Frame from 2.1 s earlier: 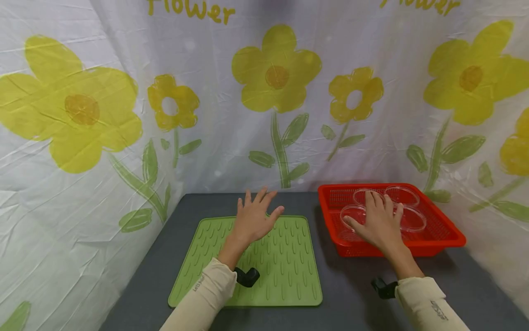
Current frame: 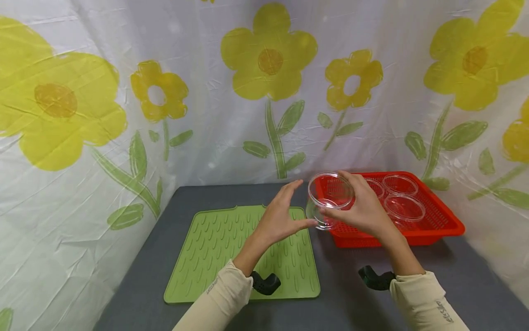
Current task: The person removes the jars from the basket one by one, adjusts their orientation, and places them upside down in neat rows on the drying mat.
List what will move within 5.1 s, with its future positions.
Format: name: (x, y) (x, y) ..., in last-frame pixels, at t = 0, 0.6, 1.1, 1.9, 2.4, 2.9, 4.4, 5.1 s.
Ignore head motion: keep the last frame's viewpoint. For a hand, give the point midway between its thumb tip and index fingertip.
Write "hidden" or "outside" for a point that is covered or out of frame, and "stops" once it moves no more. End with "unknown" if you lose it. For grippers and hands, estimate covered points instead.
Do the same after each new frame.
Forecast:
clear plastic jar: (328, 200) (305, 203) (294, 198) (293, 202) (294, 205) (289, 204) (291, 207) (288, 204)
left hand: (305, 200) (297, 198) (280, 193) (283, 187) (288, 191) (269, 187) (290, 212) (281, 209)
right hand: (324, 191) (304, 193) (300, 203) (293, 206) (290, 210) (302, 201) (295, 203) (293, 199)

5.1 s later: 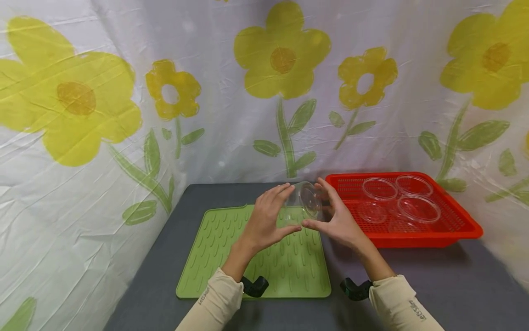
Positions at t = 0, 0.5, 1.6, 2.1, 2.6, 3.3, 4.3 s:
clear plastic jar: (300, 203) (296, 204) (275, 209) (252, 209) (237, 216) (215, 219) (216, 218)
left hand: (292, 208) (285, 207) (234, 211) (205, 244) (209, 253) unknown
right hand: (305, 198) (301, 201) (277, 199) (253, 200) (236, 206) (214, 208) (236, 202)

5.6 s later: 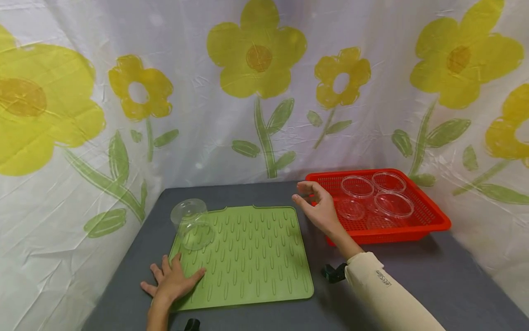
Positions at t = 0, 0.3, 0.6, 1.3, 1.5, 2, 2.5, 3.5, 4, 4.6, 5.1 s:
clear plastic jar: (388, 214) (388, 214) (388, 214) (388, 214) (388, 214) (388, 215) (387, 213) (390, 208) (391, 209) (385, 205) (377, 201)
right hand: (290, 191) (305, 190) (323, 194) (386, 195) (393, 199) (393, 203) (390, 206) (393, 198) (393, 198) (386, 194) (379, 189)

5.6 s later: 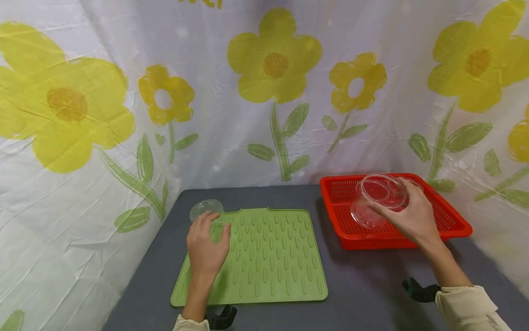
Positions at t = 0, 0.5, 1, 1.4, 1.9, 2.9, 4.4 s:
clear plastic jar: (377, 201) (361, 198) (333, 204) (315, 209) (308, 209) (306, 208) (304, 215)
left hand: (221, 219) (263, 215) (297, 211) (305, 209) (300, 209) (288, 203) (282, 201)
right hand: (379, 190) (361, 188) (333, 194) (314, 199) (310, 200) (307, 211) (316, 215)

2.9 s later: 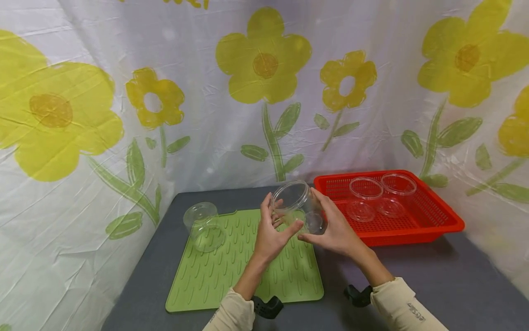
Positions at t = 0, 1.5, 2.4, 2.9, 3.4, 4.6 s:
clear plastic jar: (298, 208) (297, 216) (298, 217) (295, 220) (300, 224) (292, 213)
left hand: (281, 204) (275, 202) (273, 203) (287, 211) (297, 228) (282, 214)

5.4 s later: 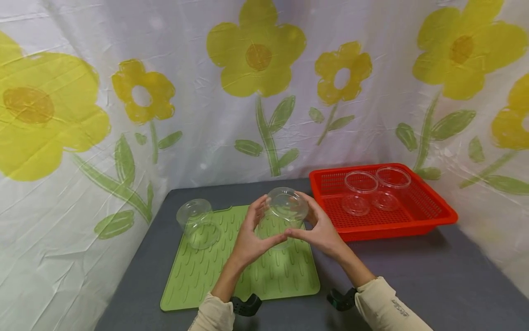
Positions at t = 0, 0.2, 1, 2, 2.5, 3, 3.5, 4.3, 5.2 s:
clear plastic jar: (284, 214) (282, 215) (273, 216) (249, 216) (242, 216) stops
left hand: (271, 214) (256, 213) (168, 245) (175, 260) (176, 259) unknown
right hand: (285, 210) (282, 209) (273, 211) (248, 207) (242, 208) (239, 208) (241, 209) (276, 188) (341, 169)

